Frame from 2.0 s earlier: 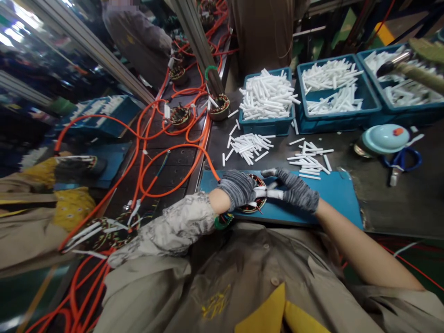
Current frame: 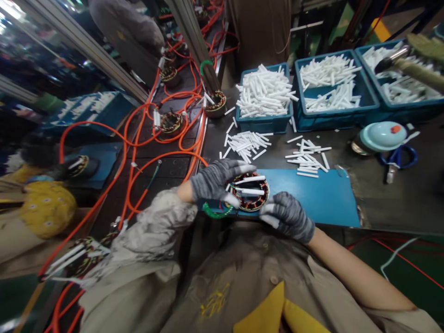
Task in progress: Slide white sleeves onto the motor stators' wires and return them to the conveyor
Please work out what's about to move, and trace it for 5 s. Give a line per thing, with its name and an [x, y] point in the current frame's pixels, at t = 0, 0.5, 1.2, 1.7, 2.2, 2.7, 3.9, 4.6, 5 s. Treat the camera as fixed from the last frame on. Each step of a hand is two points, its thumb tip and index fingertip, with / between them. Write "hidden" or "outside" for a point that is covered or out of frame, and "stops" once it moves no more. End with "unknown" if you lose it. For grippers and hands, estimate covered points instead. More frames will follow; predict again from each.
motor stator with orange cable: [250, 191] [243, 181] [252, 177] [250, 178] [251, 178] [251, 177] [140, 200] [47, 275] [47, 275]
white sleeve: hidden hidden hidden [306, 168] [298, 188] [270, 189] [133, 189] [89, 229] [89, 229]
left hand: [242, 206]/[256, 175] [236, 192]/[237, 170] [251, 198]/[257, 186] [262, 194]/[258, 187] [262, 195]/[258, 187] [261, 197]/[258, 186] [161, 194]/[150, 194] [191, 208]/[186, 195] [163, 219]/[160, 213]
right hand: [261, 215]/[258, 212] [256, 203]/[257, 189] [273, 183]/[268, 200] [304, 173]/[303, 173] [297, 189]/[293, 186] [279, 194]/[272, 191] [294, 192]/[292, 187] stops

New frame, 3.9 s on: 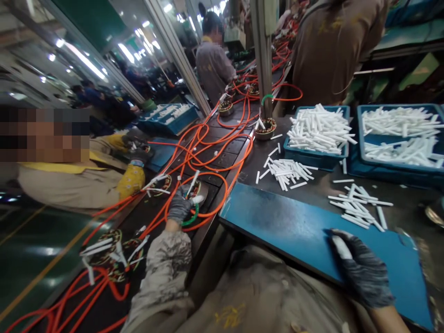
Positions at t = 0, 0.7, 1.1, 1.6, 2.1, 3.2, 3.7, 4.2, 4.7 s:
motor stator with orange cable: [194, 192] [134, 228] stops
white sleeve: [193, 182] [169, 204] [169, 204] [169, 204] [169, 204] hidden hidden hidden hidden
left hand: [200, 191]/[191, 188] [217, 213]/[216, 199] [193, 214]/[191, 207] [232, 183]/[234, 177] [222, 153]/[218, 149] [244, 171]/[244, 166] [245, 172]/[245, 167] [245, 172]/[245, 167] [244, 172]/[245, 164]
right hand: [333, 238]/[329, 231] [333, 238]/[327, 232] [330, 238]/[325, 231] [328, 235]/[324, 229] stops

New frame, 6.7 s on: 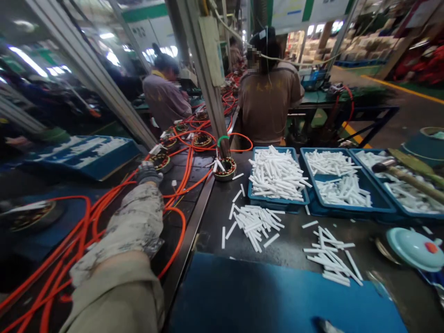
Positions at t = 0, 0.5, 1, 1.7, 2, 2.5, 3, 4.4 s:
motor stator with orange cable: hidden [162, 179] [168, 289] hidden hidden hidden hidden hidden

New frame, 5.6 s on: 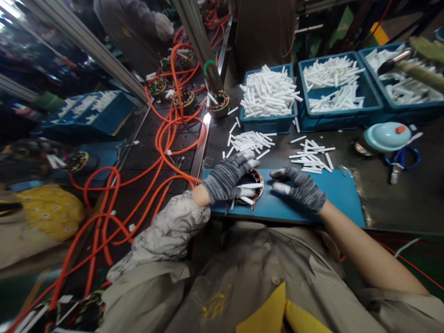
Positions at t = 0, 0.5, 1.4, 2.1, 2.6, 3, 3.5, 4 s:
motor stator with orange cable: [248, 186] [250, 183] [247, 187] [249, 185] [244, 178] [248, 186] [247, 175] [246, 175]
white sleeve: hidden hidden hidden hidden hidden hidden [304, 163] [290, 184]
left hand: [256, 188]/[258, 163] [255, 189]/[259, 173] [245, 186]/[255, 170] [238, 204]/[247, 172] [249, 198]/[247, 174] [254, 204]/[260, 190] [255, 192]/[255, 177] [249, 187]/[255, 183]
right hand: [270, 186]/[266, 176] [268, 197]/[262, 186] [249, 187]/[244, 182] [262, 204]/[256, 203] [249, 207]/[259, 203] [271, 189]/[282, 210] [300, 160]/[300, 160] [289, 186]/[282, 181]

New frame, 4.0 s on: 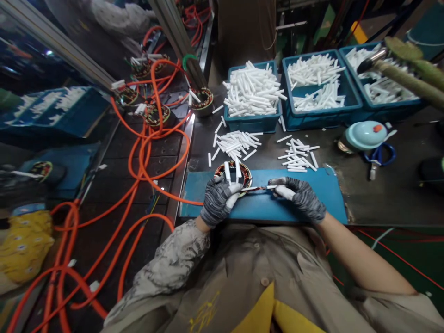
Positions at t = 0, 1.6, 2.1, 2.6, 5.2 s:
motor stator with orange cable: [232, 179] [228, 182] [121, 217] [102, 222] hidden
motor stator with orange cable: [157, 115] [157, 115] [157, 115] [157, 115] [159, 165]
white sleeve: [276, 187] [260, 193] [136, 204] [112, 217] hidden
left hand: [235, 192]/[242, 187] [243, 202]/[241, 184] [150, 213]/[128, 207] [132, 225]/[111, 222] [172, 171]/[166, 164]

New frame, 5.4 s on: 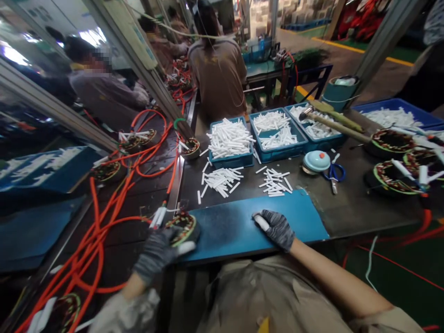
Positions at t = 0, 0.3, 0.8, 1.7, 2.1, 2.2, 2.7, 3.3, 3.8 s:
motor stator with orange cable: [180, 229] [209, 234] [216, 225] [223, 243] [221, 245] [220, 246] [228, 235] [235, 230] [235, 229]
left hand: [193, 238]/[186, 229] [196, 222]/[203, 208] [177, 245]/[180, 237] [230, 228]/[231, 227] [226, 230]/[223, 231] [224, 232]/[222, 232] [232, 211]/[228, 211] [240, 216]/[241, 214] [237, 218]/[239, 216]
right hand: [254, 217]/[250, 220] [215, 267]/[207, 238] [232, 232]/[223, 226] [241, 230]/[232, 224] [240, 228]/[231, 223] [238, 230]/[229, 226] [232, 212]/[247, 219] [247, 223]/[256, 224] [254, 219]/[247, 214]

